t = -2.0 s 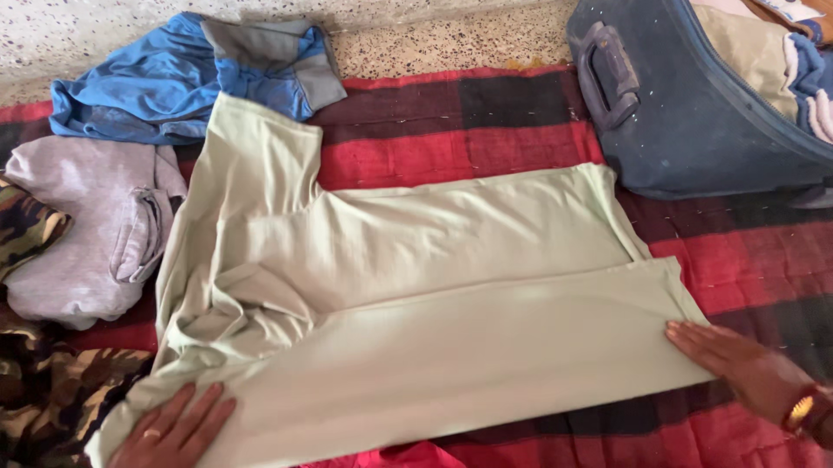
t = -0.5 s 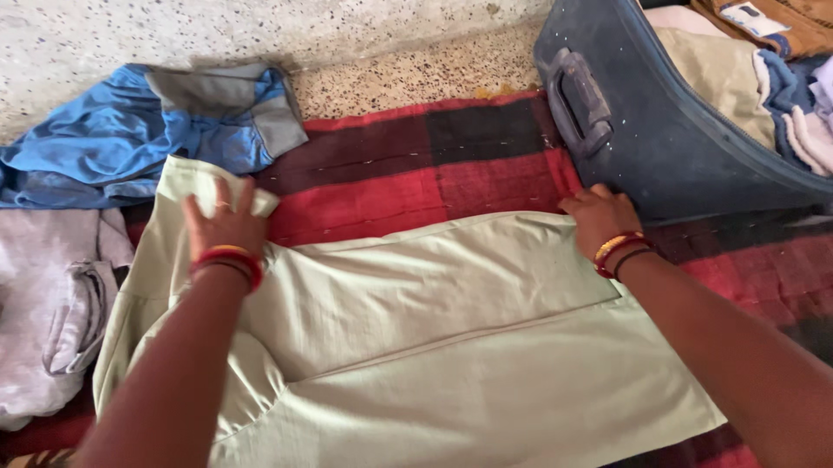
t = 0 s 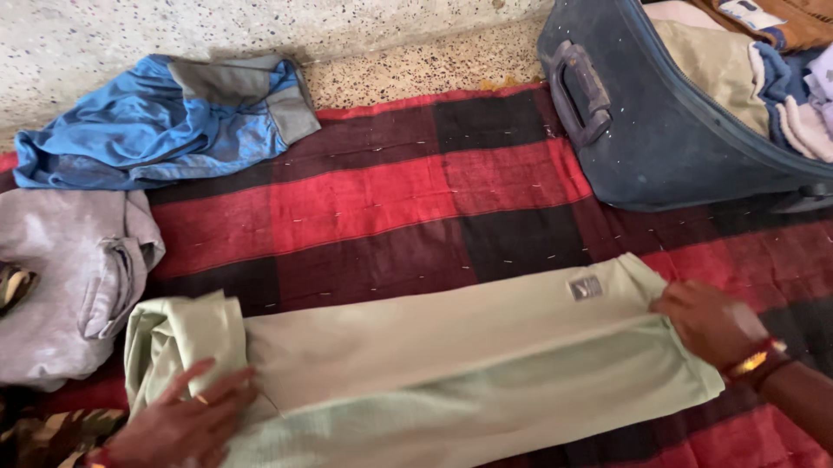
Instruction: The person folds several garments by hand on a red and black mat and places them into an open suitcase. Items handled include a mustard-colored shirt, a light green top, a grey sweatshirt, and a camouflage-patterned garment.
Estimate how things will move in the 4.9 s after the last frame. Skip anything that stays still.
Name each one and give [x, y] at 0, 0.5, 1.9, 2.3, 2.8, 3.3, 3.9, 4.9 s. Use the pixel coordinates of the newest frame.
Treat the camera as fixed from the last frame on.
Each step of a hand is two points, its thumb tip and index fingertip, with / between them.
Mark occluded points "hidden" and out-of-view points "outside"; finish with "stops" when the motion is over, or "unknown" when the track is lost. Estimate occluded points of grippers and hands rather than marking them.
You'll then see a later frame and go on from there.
light green T-shirt: [423, 364] [420, 374] [459, 335] [509, 290] [508, 296] [516, 303] [528, 314] [521, 317]
left hand: [231, 443]/[243, 414] [354, 346]/[360, 296] [318, 300]/[300, 289] [466, 257]/[461, 207] [484, 308]/[457, 251] [398, 306]/[396, 293] [303, 308]/[306, 291] [271, 387]/[265, 372]
right hand: [673, 317]/[649, 306] [709, 331]/[674, 316] [655, 252]/[675, 242] [658, 240]/[698, 203] [643, 265]/[672, 220] [633, 274]/[620, 243] [356, 360]/[358, 332] [394, 392]/[375, 388]

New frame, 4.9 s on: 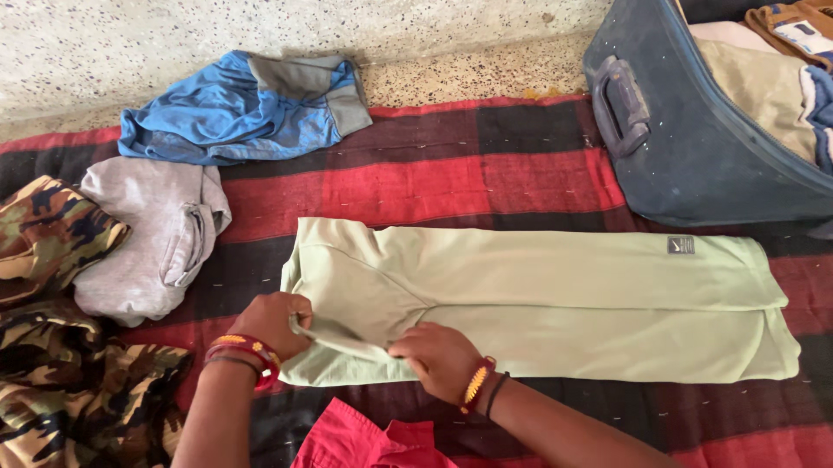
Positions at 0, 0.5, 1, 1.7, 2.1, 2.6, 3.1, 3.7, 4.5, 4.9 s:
light green T-shirt: [536, 306] [540, 305] [534, 300] [531, 297] [530, 299] [537, 296] [518, 308] [522, 297] [509, 295] [518, 293]
left hand: [306, 340]/[302, 328] [330, 243]/[323, 212] [305, 281]/[315, 266] [336, 288]/[331, 282] [341, 321]/[339, 312] [347, 301]/[339, 285] [301, 286]/[305, 273] [326, 293]/[329, 283] [444, 314]/[433, 253] [452, 270]/[437, 249]
right hand: [412, 358]/[395, 352] [445, 256]/[446, 236] [388, 301]/[370, 271] [391, 288]/[369, 264] [382, 264]/[360, 253] [374, 263]/[338, 248] [378, 244]/[365, 231] [417, 323]/[387, 311] [535, 267]/[518, 263] [701, 306]/[685, 288]

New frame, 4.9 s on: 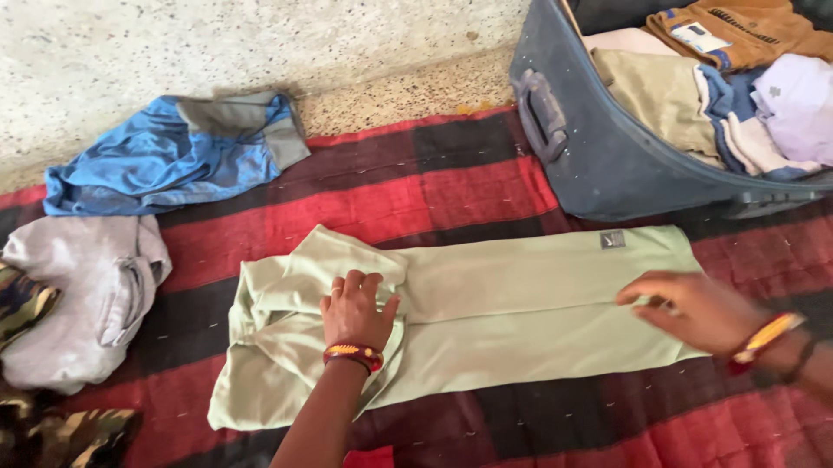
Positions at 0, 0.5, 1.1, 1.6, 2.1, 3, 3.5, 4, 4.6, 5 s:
light green T-shirt: [462, 319] [480, 305] [463, 303] [417, 307] [383, 318] [397, 313] [384, 306] [326, 337] [322, 339] [317, 342]
left hand: [395, 304]/[379, 284] [433, 298]/[427, 292] [476, 295]/[456, 247] [470, 233]/[480, 248] [437, 290]/[413, 252] [465, 343]/[455, 280] [409, 316]/[399, 292] [213, 314]/[230, 308] [258, 401]/[261, 390] [254, 397]/[209, 374]
right hand: [626, 312]/[611, 296] [611, 294]/[600, 284] [654, 264]/[680, 261] [541, 256]/[539, 226] [549, 272]/[553, 252] [534, 281]/[538, 274] [507, 277]/[498, 249] [251, 313]/[263, 283] [301, 285]/[291, 272] [269, 287]/[261, 238]

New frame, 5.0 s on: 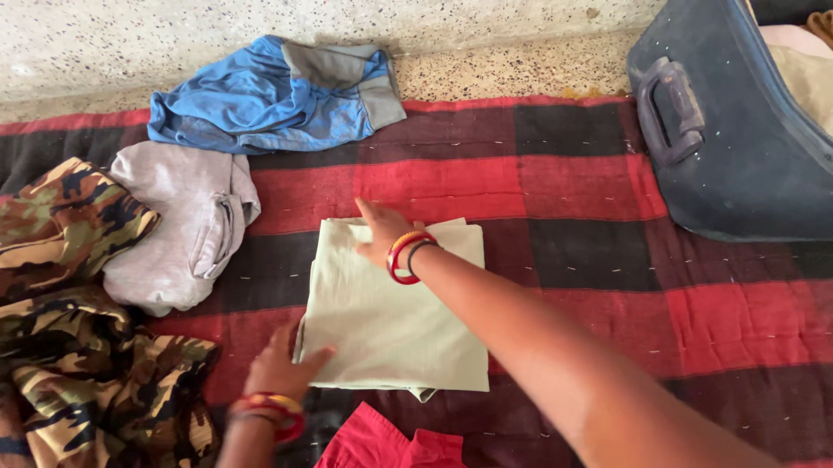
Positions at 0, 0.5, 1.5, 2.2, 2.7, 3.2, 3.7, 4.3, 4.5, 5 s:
light green T-shirt: [397, 309] [416, 281] [509, 265] [509, 264] [515, 259] [508, 257] [514, 263] [529, 255] [529, 255] [514, 267]
left hand: [331, 350]/[291, 319] [357, 308]/[351, 293] [470, 316]/[446, 287] [443, 264]/[425, 254] [441, 220]/[430, 220] [446, 222]/[437, 224] [472, 311]/[452, 296] [470, 324]/[468, 314] [483, 342]/[482, 329] [478, 286]/[441, 245]
right hand: [360, 246]/[358, 195] [421, 222]/[414, 196] [594, 285]/[601, 274] [587, 224]/[585, 225] [568, 196]/[568, 194] [564, 197]/[549, 200] [596, 277]/[596, 261] [585, 328]/[571, 322] [598, 349]/[582, 339] [565, 259]/[594, 223]

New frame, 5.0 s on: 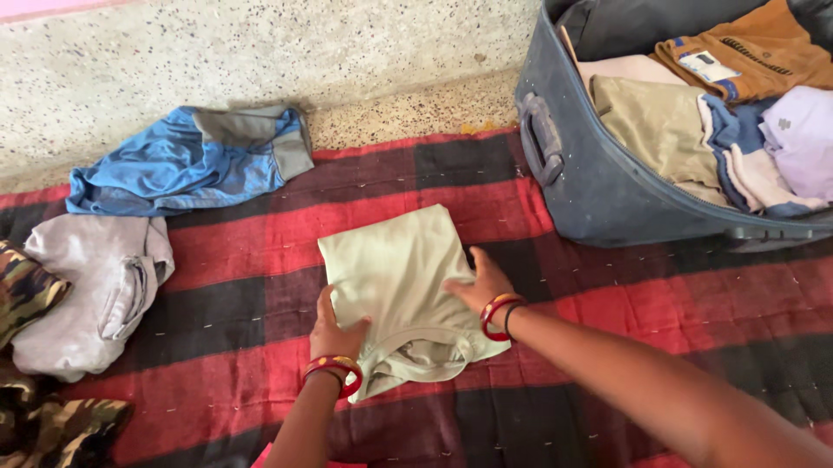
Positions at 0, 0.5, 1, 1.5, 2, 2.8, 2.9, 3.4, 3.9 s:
light green T-shirt: [406, 296] [410, 303] [430, 268] [579, 141] [691, 47] [655, 78] [656, 77] [639, 111] [639, 111]
left hand: [367, 320]/[329, 285] [371, 334]/[351, 275] [390, 287]/[362, 214] [516, 164]/[498, 50] [660, 75]/outside [619, 134]/[666, 71] [607, 136]/[650, 66] [350, 199]/[340, 103] [91, 337]/[38, 292]
right hand: [447, 284]/[473, 246] [466, 308]/[447, 258] [507, 258]/[485, 195] [683, 152]/[689, 50] [775, 47]/outside [659, 128]/[667, 82] [646, 112]/[655, 63] [420, 142]/[403, 90] [192, 295]/[161, 260]

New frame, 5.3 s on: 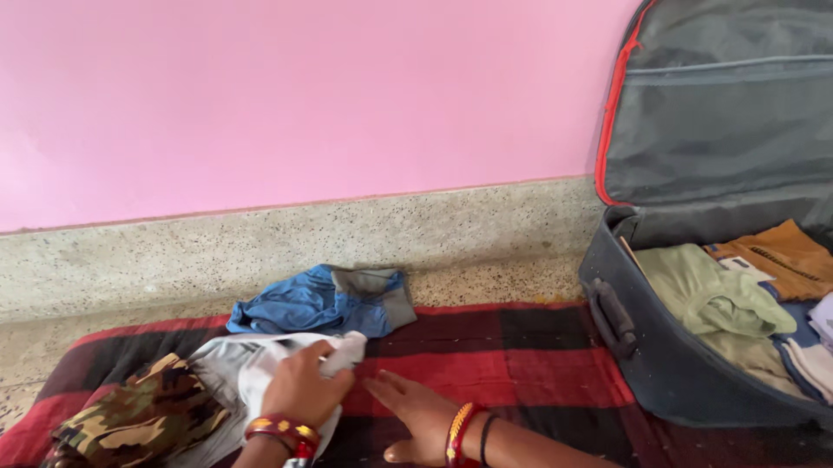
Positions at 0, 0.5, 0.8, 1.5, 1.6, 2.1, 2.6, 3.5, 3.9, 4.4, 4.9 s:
light grey printed pants: [267, 383] [325, 387] [369, 412] [369, 398] [372, 407] [400, 394] [472, 254] [453, 362] [467, 377] [457, 404] [453, 386]
left hand: [344, 373]/[334, 358] [445, 409]/[446, 372] [421, 370]/[413, 331] [376, 328]/[391, 307] [391, 338]/[405, 317] [403, 375]/[405, 349] [463, 284]/[477, 253] [333, 302]/[333, 303] [418, 313]/[405, 297] [447, 333]/[423, 271] [433, 314]/[423, 253]
right hand: [391, 458]/[368, 380] [419, 398]/[411, 326] [451, 347]/[437, 337] [480, 383]/[462, 307] [468, 376]/[443, 298] [475, 310]/[456, 301] [638, 141]/[638, 121] [576, 267]/[569, 261] [513, 286]/[510, 276] [452, 343]/[445, 291] [452, 330]/[443, 271]

